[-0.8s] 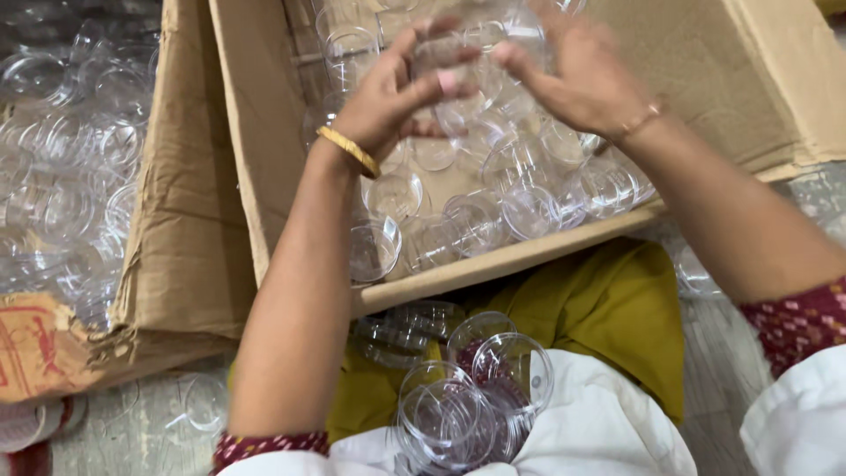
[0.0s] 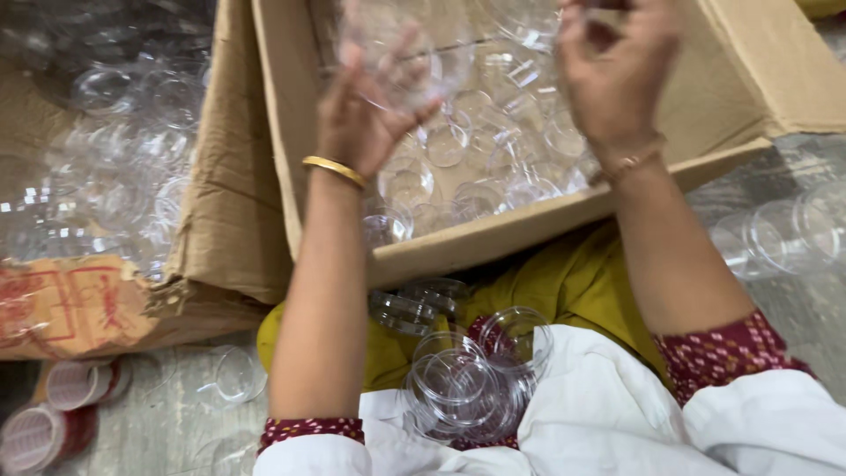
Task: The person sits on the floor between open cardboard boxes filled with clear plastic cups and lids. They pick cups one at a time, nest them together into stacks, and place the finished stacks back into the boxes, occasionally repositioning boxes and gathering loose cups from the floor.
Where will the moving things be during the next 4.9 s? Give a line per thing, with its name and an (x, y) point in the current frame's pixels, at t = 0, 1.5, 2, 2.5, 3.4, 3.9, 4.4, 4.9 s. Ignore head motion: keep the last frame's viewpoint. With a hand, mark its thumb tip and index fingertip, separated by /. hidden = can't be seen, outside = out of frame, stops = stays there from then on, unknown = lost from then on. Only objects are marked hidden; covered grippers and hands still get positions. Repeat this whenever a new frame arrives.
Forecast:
clear plastic cup: (403, 56) (435, 112) (430, 111) (433, 124) outside outside outside outside
clear round plastic lid: (531, 19) (475, 104) (466, 106) (465, 119) outside outside outside outside
stack of clear lidded cups: (777, 238) (777, 238) (777, 238) (777, 238) (777, 238) (777, 238) (777, 238) (801, 229)
left hand: (345, 53)/(368, 12) (427, 79)/(431, 60) (450, 132)/(446, 61) (449, 135)/(447, 70) (413, 139)/(409, 103) (410, 166)/(405, 142) (399, 171)/(398, 151) (381, 184)/(378, 168)
right hand: (557, 29)/(566, 9) (452, 153)/(458, 49) (463, 159)/(464, 57) (463, 168)/(462, 65) outside (833, 208)/outside (755, 296)/(779, 300) (671, 257)/(738, 275)

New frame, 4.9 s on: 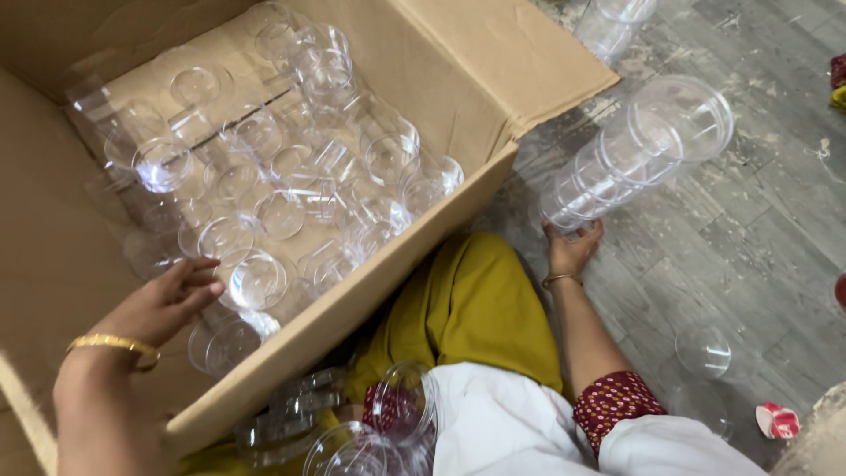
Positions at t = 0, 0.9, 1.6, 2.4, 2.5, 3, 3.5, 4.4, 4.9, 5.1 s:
clear plastic cup: (669, 130) outside hidden hidden hidden hidden hidden hidden hidden hidden
clear round plastic lid: (683, 118) outside hidden hidden hidden hidden hidden hidden hidden hidden
stack of clear lidded cups: (604, 180) (633, 31) (609, 18) hidden hidden hidden hidden hidden hidden hidden
clear plastic cup: hidden hidden (406, 182) (187, 240) (168, 237) (188, 255) (225, 273) (201, 272) stops
clear round plastic lid: hidden hidden hidden (336, 350) (323, 237) (245, 211) (225, 241) (232, 249) stops
left hand: (222, 286)/(219, 266) (225, 308)/(218, 289) (400, 225)/(403, 184) (140, 248)/(152, 220) (111, 240)/(134, 212) (108, 272)/(144, 215) (123, 260)/(190, 216) (145, 251)/(175, 211) (154, 250)/(183, 213) (158, 251)/(188, 212)
right hand: (543, 221)/(600, 214) (582, 107)/(580, 98) (406, 413)/(380, 361) (372, 360)/(342, 312) (306, 260)/(294, 184) (246, 210)/(215, 157) (225, 246)/(186, 190) (260, 301)/(181, 197) (262, 311)/(181, 220) (263, 315)/(184, 219)

